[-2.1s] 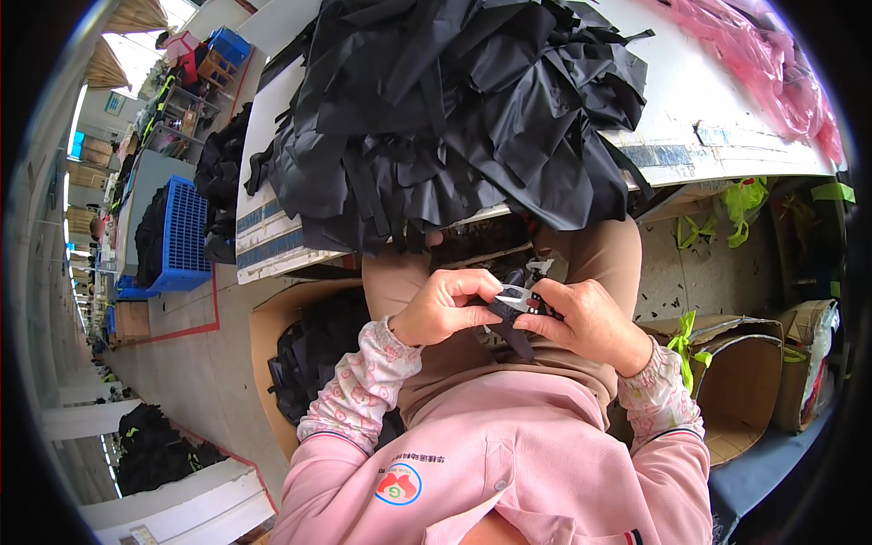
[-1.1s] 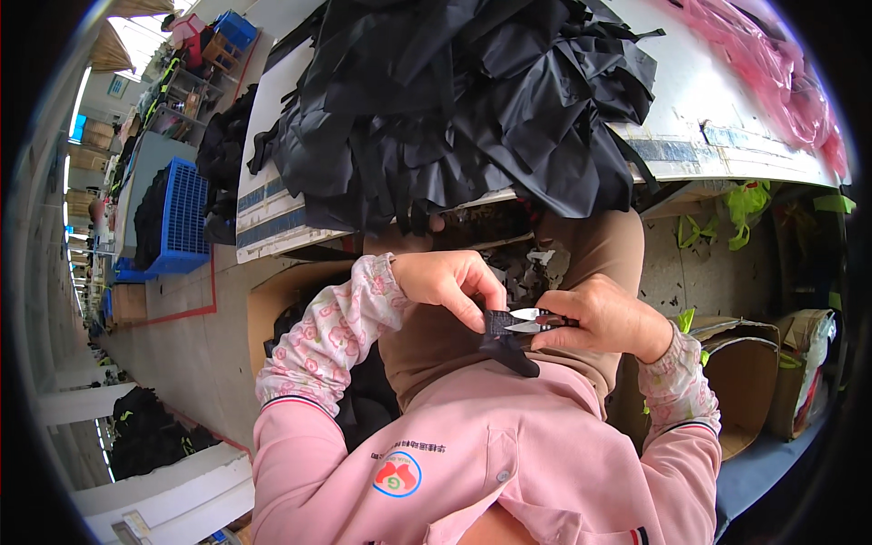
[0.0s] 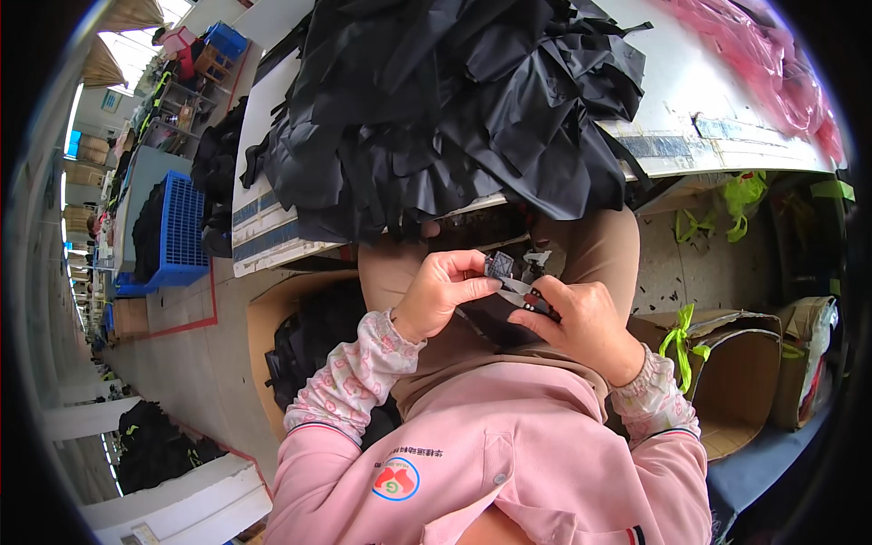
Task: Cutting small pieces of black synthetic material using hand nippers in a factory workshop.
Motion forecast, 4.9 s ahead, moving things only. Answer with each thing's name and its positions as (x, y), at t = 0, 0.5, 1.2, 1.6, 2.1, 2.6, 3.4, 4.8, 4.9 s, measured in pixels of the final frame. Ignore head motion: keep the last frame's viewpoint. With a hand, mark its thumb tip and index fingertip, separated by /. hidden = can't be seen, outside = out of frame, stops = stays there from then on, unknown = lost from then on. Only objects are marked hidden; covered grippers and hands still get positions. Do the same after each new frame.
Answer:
metal hand nippers: (531, 296) (529, 288) (522, 293) (561, 254) (545, 120) (541, 222) (552, 204) hidden hidden
black fabric piece with stitched tab: (496, 289) (503, 292) (504, 295) (434, 300) hidden hidden hidden hidden hidden
black fabric piece with stitched tab: hidden hidden hidden hidden hidden hidden (498, 179) (490, 343) (489, 357)
left hand: (498, 289)/(506, 280) (498, 289)/(505, 279) (498, 297)/(505, 286) (399, 309)/(397, 300) (392, 371)/(385, 367) (412, 115)/(385, 91) (515, 296)/(506, 289) (489, 314)/(492, 290) (485, 332)/(495, 328)
right hand: (520, 319)/(547, 302) (521, 316)/(544, 297) (514, 313)/(543, 300) (551, 272)/(568, 255) (544, 133)/(548, 108) (528, 227)/(538, 222) (517, 222)/(517, 189) (545, 346)/(527, 340) (544, 361)/(525, 357)

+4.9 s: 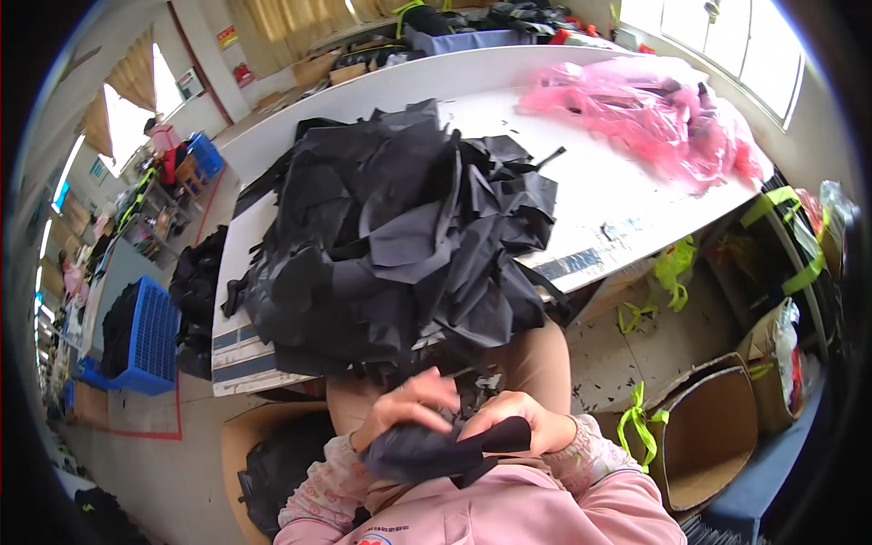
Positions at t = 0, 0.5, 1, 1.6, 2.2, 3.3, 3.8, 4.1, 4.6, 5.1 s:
metal hand nippers: hidden (524, 343) (541, 297) (492, 295) (465, 376) (476, 383) (487, 364) (480, 363) (449, 389) (442, 390)
black fabric piece with stitched tab: (439, 450) (449, 339) (449, 308) (404, 334) (423, 383) (444, 395) (441, 400) (442, 399) (416, 368) (423, 376)
left hand: (435, 436)/(443, 432) (396, 382)/(412, 369) (423, 372)/(427, 345) (365, 352)/(360, 346) (426, 388)/(392, 343) (436, 393)/(439, 382) (445, 412)/(444, 399) (443, 410)/(439, 398) (424, 388)/(423, 377) (430, 394)/(429, 385)
right hand: (477, 444)/(462, 442) (487, 350)/(492, 333) (513, 303)/(513, 287) (465, 304)/(469, 267) (443, 383)/(442, 353) (456, 388)/(466, 383) (457, 386)/(459, 374) (459, 373)/(464, 355) (446, 404)/(449, 415) (433, 406)/(452, 400)

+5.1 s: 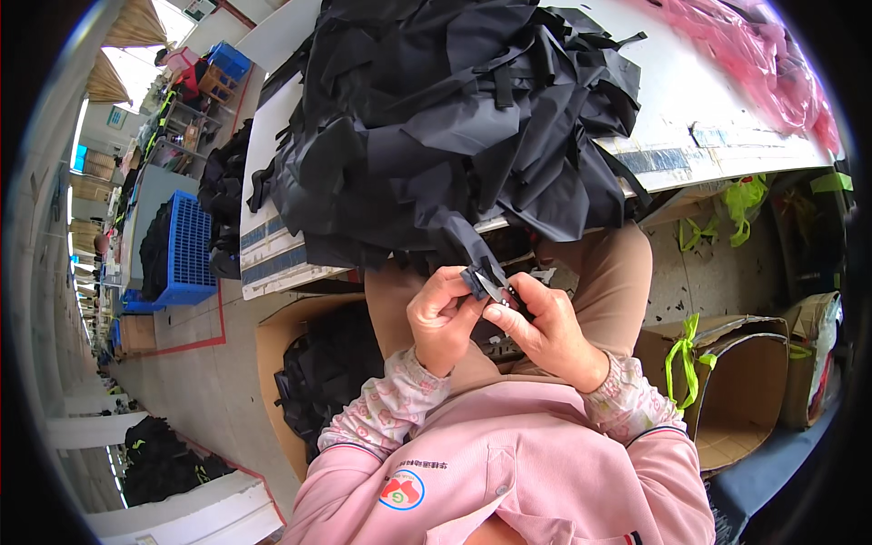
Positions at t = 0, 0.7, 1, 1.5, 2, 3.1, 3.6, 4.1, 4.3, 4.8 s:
metal hand nippers: (501, 294) (512, 296) (527, 294) (530, 307) (530, 312) (524, 355) (519, 361) (530, 314) stops
black fabric piece with stitched tab: (478, 272) (486, 282) (486, 286) (500, 304) (504, 308) (496, 376) (496, 382) (502, 297) stops
left hand: (485, 296)/(485, 285) (488, 303)/(489, 293) (488, 299)/(493, 287) (492, 322)/(499, 309) (495, 331)/(502, 321) (479, 369)/(491, 370) (477, 381)/(488, 381) (498, 310)/(507, 298) (498, 308)/(508, 296) (499, 316)/(506, 304)
right hand: (489, 314)/(511, 308) (497, 310)/(521, 315) (512, 314)/(533, 316) (523, 333)/(549, 315) (522, 335)/(551, 322) (524, 383)/(536, 357) (518, 385)/(532, 364) (517, 338)/(536, 314) (513, 331)/(538, 311) (514, 336)/(538, 319)

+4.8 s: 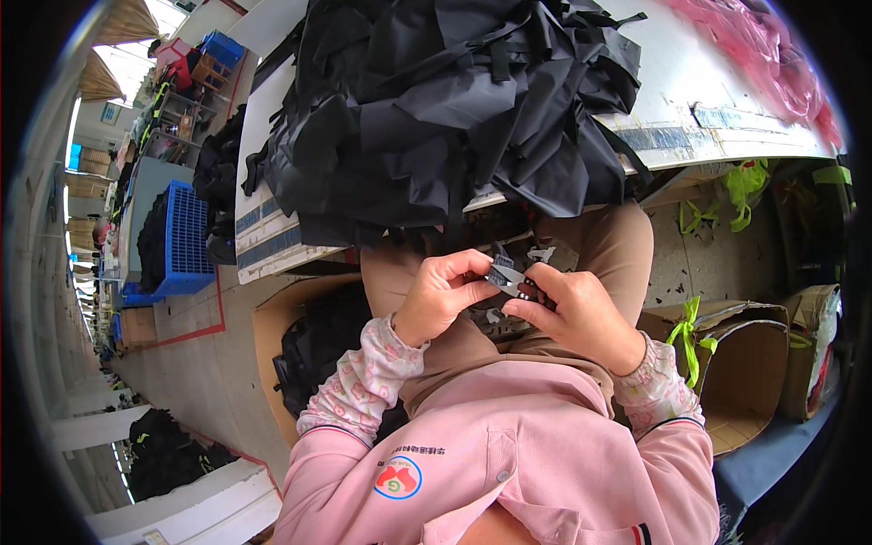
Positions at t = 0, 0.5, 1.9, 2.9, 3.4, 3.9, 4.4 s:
metal hand nippers: (522, 286) (525, 286) (564, 190) (724, 170) (782, 237) (829, 302) hidden
black fabric piece with stitched tab: hidden hidden (491, 213) (622, 215) (685, 218) (730, 247) (726, 261)
black fabric piece with long strap: hidden hidden (389, 229) (358, 83) (411, 74) hidden hidden
left hand: (496, 292)/(503, 279) (489, 293)/(494, 281) (498, 278)/(498, 245) (312, 89)/(305, 79) (568, 296)/(555, 241) (544, 261)/(539, 243) (499, 215)/(503, 197)
right hand: (512, 312)/(537, 294) (516, 306)/(542, 294) (529, 204)/(534, 171) (686, 160)/(687, 137) (756, 211)/(763, 195) (823, 284)/(829, 276) unknown

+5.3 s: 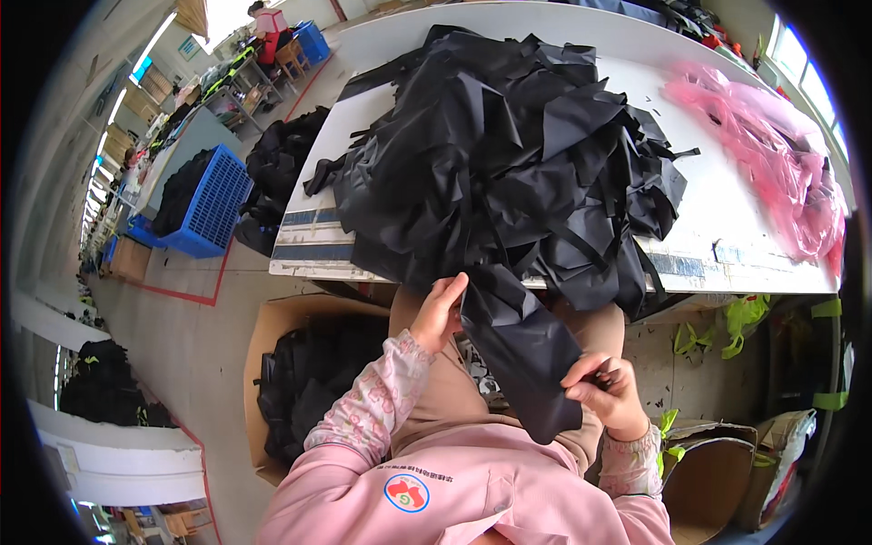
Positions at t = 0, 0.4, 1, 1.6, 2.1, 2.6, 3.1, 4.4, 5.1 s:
metal hand nippers: (599, 379) (622, 355) (661, 309) (684, 317) (656, 279) (634, 321) (635, 311) (564, 345) (564, 340)
black fabric piece with stitched tab: (520, 347) (509, 348) (542, 328) (568, 349) (551, 316) (551, 313) (562, 328) (521, 350) (529, 365)
left hand: (462, 276)/(468, 284) (497, 327)/(504, 302) (499, 314)/(500, 280) (540, 317)/(538, 299) (511, 320)/(522, 314) (496, 312)/(507, 310) (498, 331)/(497, 278) (514, 339)/(523, 333) (519, 361)/(526, 349)
right hand: (568, 395)/(570, 385) (591, 341)/(593, 321) (621, 304)/(635, 291) (657, 330)/(663, 317) (634, 274)/(631, 261) (596, 324)/(615, 300) (617, 308)/(630, 291) (542, 346)/(551, 338) (536, 346)/(544, 337)

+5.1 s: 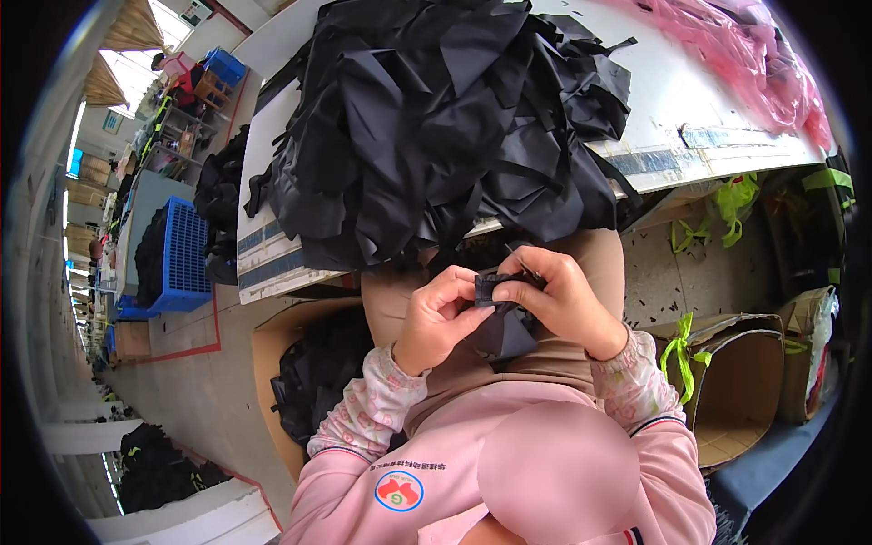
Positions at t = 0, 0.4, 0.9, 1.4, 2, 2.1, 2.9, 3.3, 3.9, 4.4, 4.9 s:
metal hand nippers: (531, 279) (530, 255) (498, 300) (493, 300) (498, 295) (498, 296) (520, 301) (517, 310) (525, 328) (514, 350) (535, 310)
black fabric piece with stitched tab: (500, 316) (499, 317) (470, 263) (476, 264) (473, 265) (473, 265) (500, 308) (501, 322) (500, 355) (491, 379) (491, 327)
left hand: (489, 315)/(492, 300) (490, 320)/(490, 306) (470, 291)/(468, 278) (472, 295)/(471, 282) (477, 298)/(474, 287) (476, 298)/(474, 287) (481, 319)/(489, 304) (488, 332)/(494, 319) (474, 351)/(482, 346) (477, 369)/(481, 369) (486, 315)/(494, 308)
right hand: (500, 295)/(508, 282) (499, 278)/(501, 260) (490, 321)/(503, 336) (479, 323)/(502, 320) (481, 316)/(511, 315) (482, 316)/(512, 316) (508, 326)/(534, 323) (509, 335)/(536, 317) (521, 361)/(539, 340) (514, 379)/(528, 352) (521, 339)/(547, 322)

